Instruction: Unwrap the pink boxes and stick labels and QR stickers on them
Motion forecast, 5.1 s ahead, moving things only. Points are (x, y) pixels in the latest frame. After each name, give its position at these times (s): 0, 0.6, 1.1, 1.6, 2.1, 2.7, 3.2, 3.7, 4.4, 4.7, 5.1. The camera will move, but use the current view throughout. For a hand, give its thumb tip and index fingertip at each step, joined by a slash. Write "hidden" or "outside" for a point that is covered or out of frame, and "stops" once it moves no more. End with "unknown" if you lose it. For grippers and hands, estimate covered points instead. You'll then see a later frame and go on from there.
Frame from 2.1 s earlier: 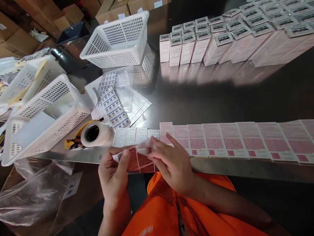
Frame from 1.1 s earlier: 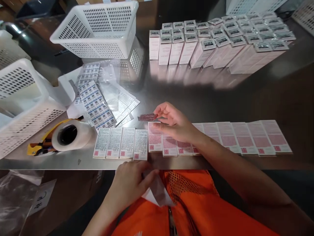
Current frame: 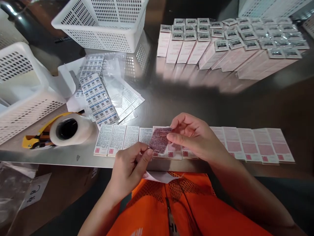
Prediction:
label backing sheet: (158, 176) (158, 175) (163, 172) (164, 173) (164, 173) (165, 173) (160, 171) (162, 174) (158, 177) (151, 165) (144, 166)
left hand: (150, 150)/(150, 158) (152, 146)/(151, 158) (154, 146)/(152, 159) (153, 146)/(151, 160) (153, 146)/(151, 159) (153, 146)/(150, 158) (152, 143)/(151, 157) (155, 144)/(151, 156) (144, 147)/(141, 162) (125, 134)/(127, 148) (132, 189)/(141, 144)
right hand: (165, 135)/(171, 131) (164, 127)/(167, 131) (163, 126)/(166, 130) (163, 126)/(167, 130) (164, 126)/(167, 130) (166, 126)/(169, 121) (162, 139)/(162, 127) (163, 141)/(163, 128) (158, 143)/(162, 130) (161, 169)/(160, 149) (161, 149)/(158, 152)

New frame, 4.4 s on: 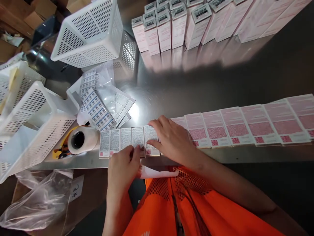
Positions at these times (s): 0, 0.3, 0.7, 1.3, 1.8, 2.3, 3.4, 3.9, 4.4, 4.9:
label backing sheet: (153, 172) (141, 162) (125, 164) (106, 176) (107, 176) (110, 173) (111, 172) (110, 170) (120, 174) (155, 189)
silver text label: hidden hidden (112, 166) (104, 179) (105, 180) (107, 178) (108, 176) (109, 173) (117, 190) (163, 141)
left hand: (136, 146)/(137, 160) (112, 138)/(118, 149) (107, 185)/(125, 144) (110, 169)/(113, 166) (106, 168)/(110, 164) (108, 168)/(110, 163) (110, 165)/(110, 162) (104, 164)/(107, 161) (98, 155)/(102, 152) (148, 150)/(150, 144)
right hand: (150, 139)/(151, 126) (143, 166)/(142, 146) (142, 147)/(139, 149) (115, 169)/(108, 171) (121, 167)/(103, 171) (117, 164)/(109, 159) (119, 163)/(114, 168) (120, 162)/(109, 166) (129, 221)/(135, 225) (169, 139)/(179, 129)

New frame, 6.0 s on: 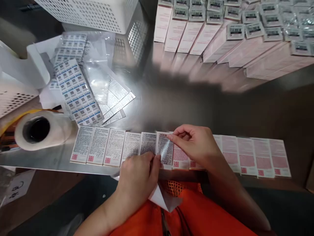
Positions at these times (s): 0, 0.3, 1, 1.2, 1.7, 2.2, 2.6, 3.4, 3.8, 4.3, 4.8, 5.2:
label backing sheet: (162, 197) (163, 196) (163, 196) (164, 196) (162, 195) (157, 192) (161, 193) (137, 163) (129, 173) (122, 207) (146, 190) (150, 187)
left hand: (155, 155)/(153, 167) (156, 155)/(153, 168) (156, 154)/(153, 167) (156, 154)/(153, 166) (155, 153)/(151, 166) (157, 153)/(152, 165) (147, 151)/(140, 173) (70, 160)/(70, 134) (101, 195)/(96, 156) (99, 205)/(79, 217) (123, 184)/(106, 177) (126, 183)/(117, 177)
right hand: (168, 134)/(171, 138) (168, 133)/(171, 137) (168, 133)/(171, 137) (168, 133)/(171, 137) (169, 134)/(174, 125) (179, 149)/(181, 135) (175, 172)/(175, 156) (162, 181)/(154, 169) (157, 187)/(150, 171) (158, 192)/(154, 189) (172, 188)/(174, 159) (178, 177)/(177, 171)

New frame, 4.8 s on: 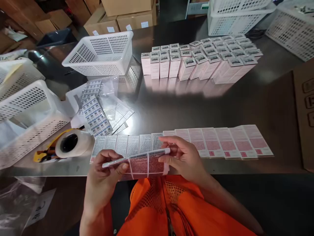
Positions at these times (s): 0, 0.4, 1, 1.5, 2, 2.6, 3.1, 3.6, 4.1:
label backing sheet: (141, 164) (144, 162) (142, 163) (141, 165) (149, 168) (146, 167) (129, 164) (132, 172) (135, 181)
silver text label: hidden hidden hidden hidden hidden hidden (153, 164) (174, 149) (174, 138)
left hand: (126, 163)/(115, 159) (129, 163)/(123, 159) (131, 165)/(124, 163) (128, 168)/(122, 165) (140, 163)/(143, 164) (138, 159)/(140, 161) (111, 155)/(105, 150) unknown
right hand: (157, 159)/(157, 140) (161, 153)/(160, 149) (170, 147)/(164, 148) (164, 150)/(161, 147) (157, 161)/(151, 159) (159, 157)/(149, 156) (151, 168)/(148, 171) (180, 154)/(187, 145) (175, 139)/(179, 126)

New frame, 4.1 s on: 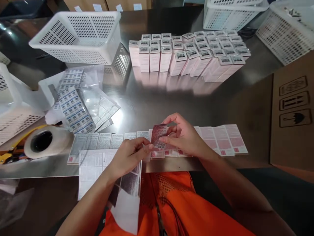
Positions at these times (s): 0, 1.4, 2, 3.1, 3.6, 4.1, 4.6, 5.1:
label backing sheet: (114, 184) (112, 178) (113, 178) (115, 175) (119, 180) (115, 185) (128, 166) (128, 166)
left hand: (152, 144)/(149, 152) (150, 146)/(149, 157) (151, 146)/(149, 157) (153, 145)/(149, 158) (155, 146)/(148, 159) (158, 146)/(145, 156) (127, 144)/(121, 138) (122, 151)/(115, 152)
right hand: (159, 139)/(165, 125) (158, 128)/(159, 131) (158, 128)/(160, 131) (158, 143)/(158, 122) (174, 137)/(179, 119) (176, 146)/(177, 139) (144, 153)/(141, 151) (151, 146)/(146, 143)

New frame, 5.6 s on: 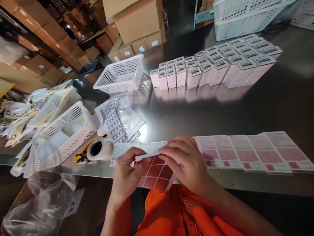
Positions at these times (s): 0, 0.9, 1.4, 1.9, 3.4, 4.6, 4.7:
label backing sheet: (155, 172) (156, 170) (152, 164) (149, 178) (184, 208) (186, 201) (186, 201)
silver text label: hidden hidden (164, 157) (202, 151) (199, 149) (193, 149) (193, 149)
left hand: (148, 157)/(146, 158) (152, 155)/(154, 155) (147, 145)/(145, 146) (138, 128)/(138, 145) (192, 151)/(189, 164) (188, 154)/(188, 166) (188, 154)/(187, 166)
right hand: (163, 153)/(159, 151) (166, 150)/(161, 154) (166, 163)/(164, 165) (206, 150)/(206, 150) (199, 135)/(198, 137) (192, 138)/(194, 129) (192, 138)/(194, 130)

